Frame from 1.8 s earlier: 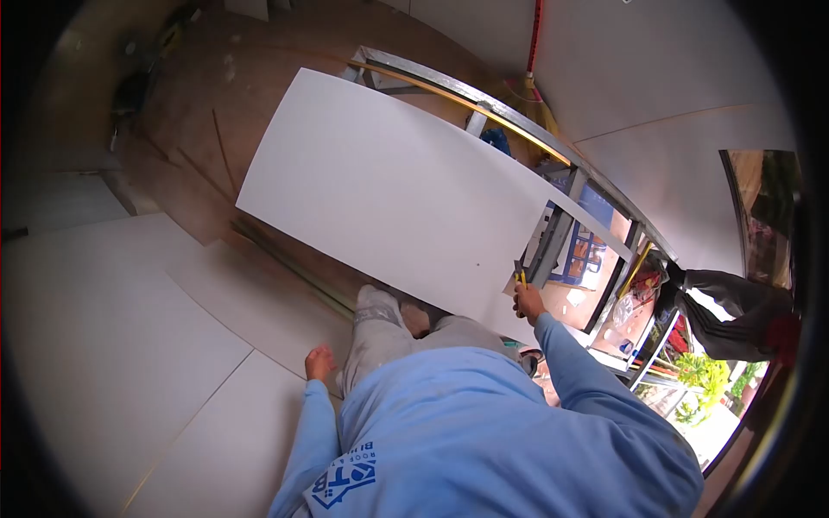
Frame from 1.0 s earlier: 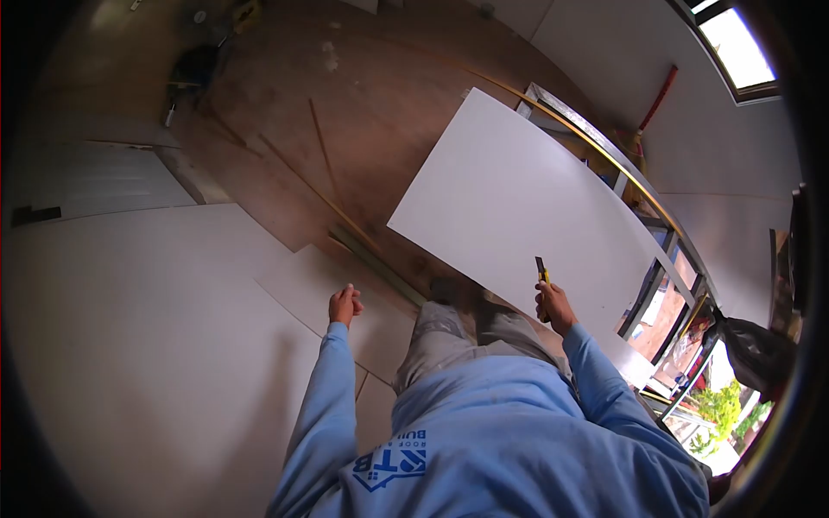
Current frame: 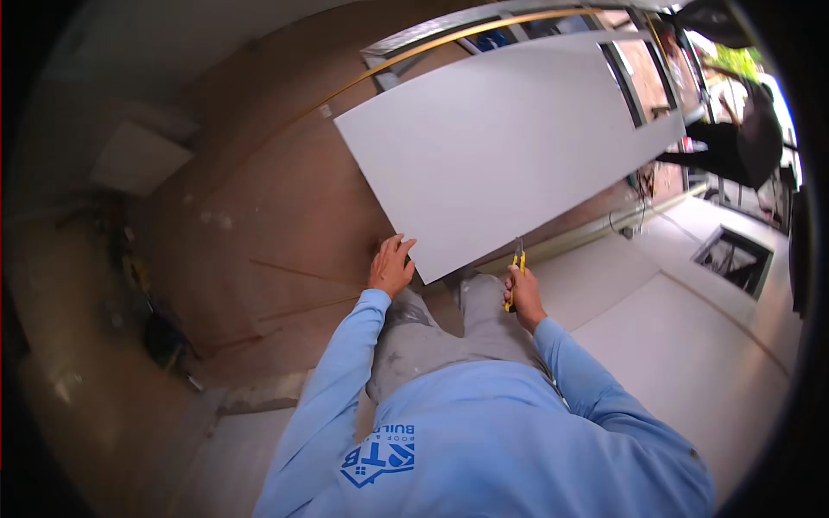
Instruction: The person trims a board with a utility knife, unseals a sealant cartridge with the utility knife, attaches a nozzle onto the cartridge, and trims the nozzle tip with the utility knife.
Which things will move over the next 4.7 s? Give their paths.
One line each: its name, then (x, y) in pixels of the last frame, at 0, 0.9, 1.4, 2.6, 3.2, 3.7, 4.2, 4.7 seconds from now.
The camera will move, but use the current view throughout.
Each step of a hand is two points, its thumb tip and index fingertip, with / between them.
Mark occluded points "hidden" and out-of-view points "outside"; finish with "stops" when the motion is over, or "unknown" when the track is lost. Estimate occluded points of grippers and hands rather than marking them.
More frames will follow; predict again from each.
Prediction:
yellow utility knife: (518, 265) (452, 298) (428, 284) (437, 280) (429, 282) (435, 280) (438, 279) (426, 282)
left hand: (411, 262)/(413, 240) (456, 267)/(494, 246) (433, 266)/(474, 247) unknown
right hand: (513, 265)/(512, 275) (445, 301)/(442, 308) (421, 284)/(418, 289) (431, 282)/(427, 287) (425, 285)/(422, 290) (432, 280)/(428, 285) (434, 280)/(431, 285) (422, 284)/(419, 290)

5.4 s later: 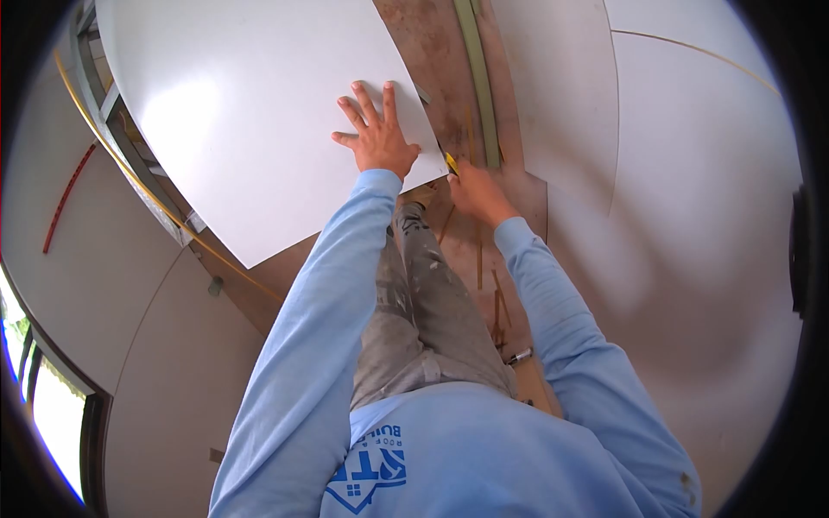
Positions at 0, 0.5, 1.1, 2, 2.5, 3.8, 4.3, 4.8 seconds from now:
yellow utility knife: (451, 163) (452, 166) (451, 165) (455, 175) (456, 180) (455, 181) (458, 175) (446, 147)
right hand: (451, 176)/(459, 175) (451, 177)/(459, 176) (452, 180)/(460, 180) (454, 185)/(462, 185) (455, 189)/(462, 189) (456, 196)/(463, 195) (459, 189)/(467, 190) (444, 159)/(454, 161)

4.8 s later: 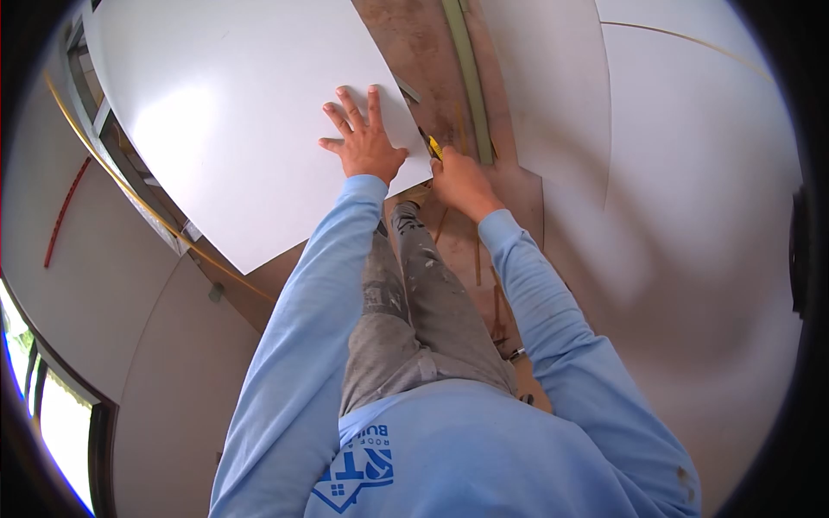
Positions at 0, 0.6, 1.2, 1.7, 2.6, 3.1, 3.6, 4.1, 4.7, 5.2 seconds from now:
yellow utility knife: (435, 149) (431, 148) (434, 152) (444, 158) (436, 160) (435, 160) (437, 163) (444, 211) (444, 174) (442, 172)
right hand: (433, 162)/(443, 163) (432, 160)/(442, 159) (433, 165)/(444, 165) (442, 173)/(452, 173) (438, 175)/(447, 173) (438, 177)/(447, 174) (441, 180)/(449, 179) (447, 217)/(454, 214) (443, 185)/(452, 185) (441, 183)/(450, 181)

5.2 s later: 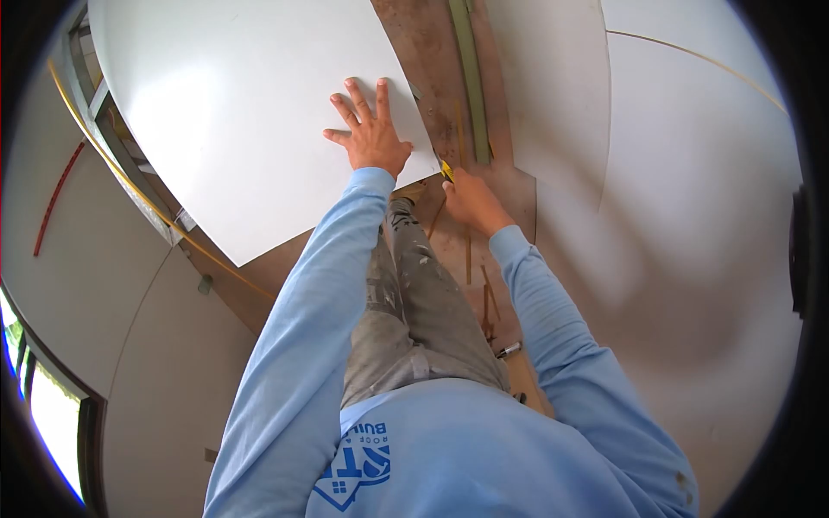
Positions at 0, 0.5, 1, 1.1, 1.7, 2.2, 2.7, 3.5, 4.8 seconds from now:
yellow utility knife: (447, 171) (446, 171) (448, 174) (448, 174) (450, 174) (451, 178) (448, 177) (495, 227) (467, 180)
right hand: (445, 182)/(453, 180) (446, 184)/(455, 183) (449, 187)/(457, 186) (448, 189)/(456, 187) (450, 186)/(459, 187) (449, 187)/(456, 185) (448, 192)/(455, 191) (491, 235)/(495, 240) (467, 191)/(476, 194)

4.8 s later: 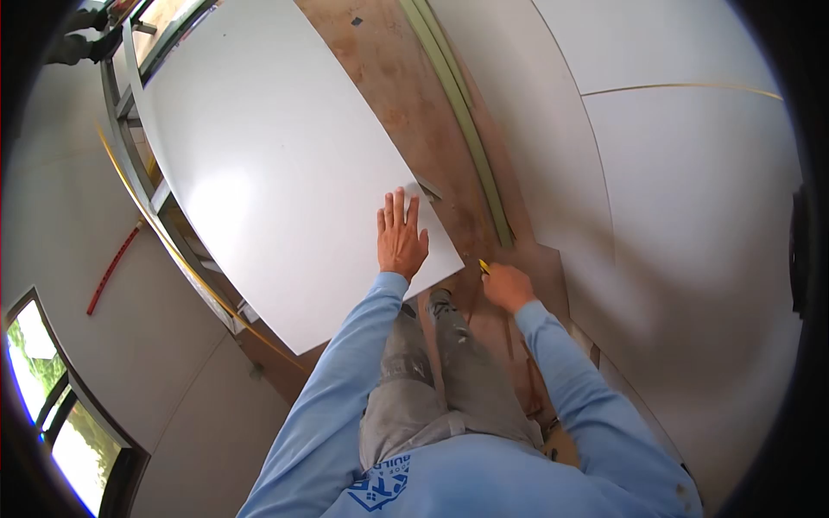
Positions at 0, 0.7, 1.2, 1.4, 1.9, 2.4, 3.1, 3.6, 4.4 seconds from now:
yellow utility knife: (484, 268) (493, 295) (408, 325) (405, 345) (406, 421) (368, 464) (406, 494) (409, 511) (422, 502)
left hand: (424, 229)/(412, 193) (458, 313)/(451, 311) (396, 420)/(404, 417) (444, 428)/(445, 424) (355, 481)/(352, 477) outside (501, 462)/(499, 459) (493, 485)/(490, 483) (463, 500)/(461, 499)
right hand: (485, 277)/(493, 277) (497, 304)/(506, 311) (412, 334)/(421, 333) (412, 350)/(421, 347) (411, 423)/(415, 418) (376, 464)/(374, 462) (412, 495)/(406, 493) (413, 509)/(411, 508) (426, 502)/(425, 501)

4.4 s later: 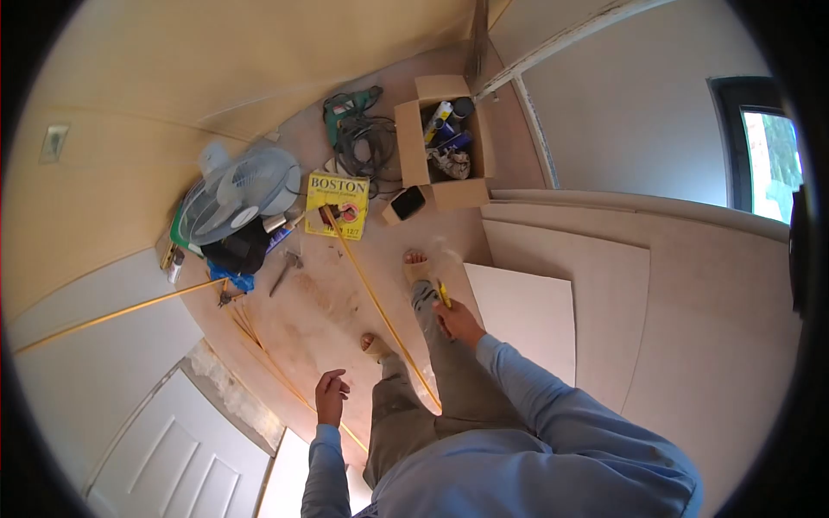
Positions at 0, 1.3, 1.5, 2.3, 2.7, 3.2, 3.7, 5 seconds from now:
yellow utility knife: (444, 297) (342, 352) (342, 349) (330, 348) (328, 329) (304, 390) (287, 435) outside
left hand: (339, 380)/(345, 373) (250, 281)/(246, 282) (246, 278)/(244, 276) (247, 320)/(246, 317) (316, 402)/(319, 397) (458, 429)/(456, 421) (430, 470)/(428, 463) (513, 478)/(510, 476)
right hand: (435, 303)/(438, 316) (336, 358)/(342, 363) (336, 357)/(341, 362) (325, 355)/(331, 361) (327, 338)/(337, 344) (407, 273)/(418, 274) (293, 434)/(294, 433) outside

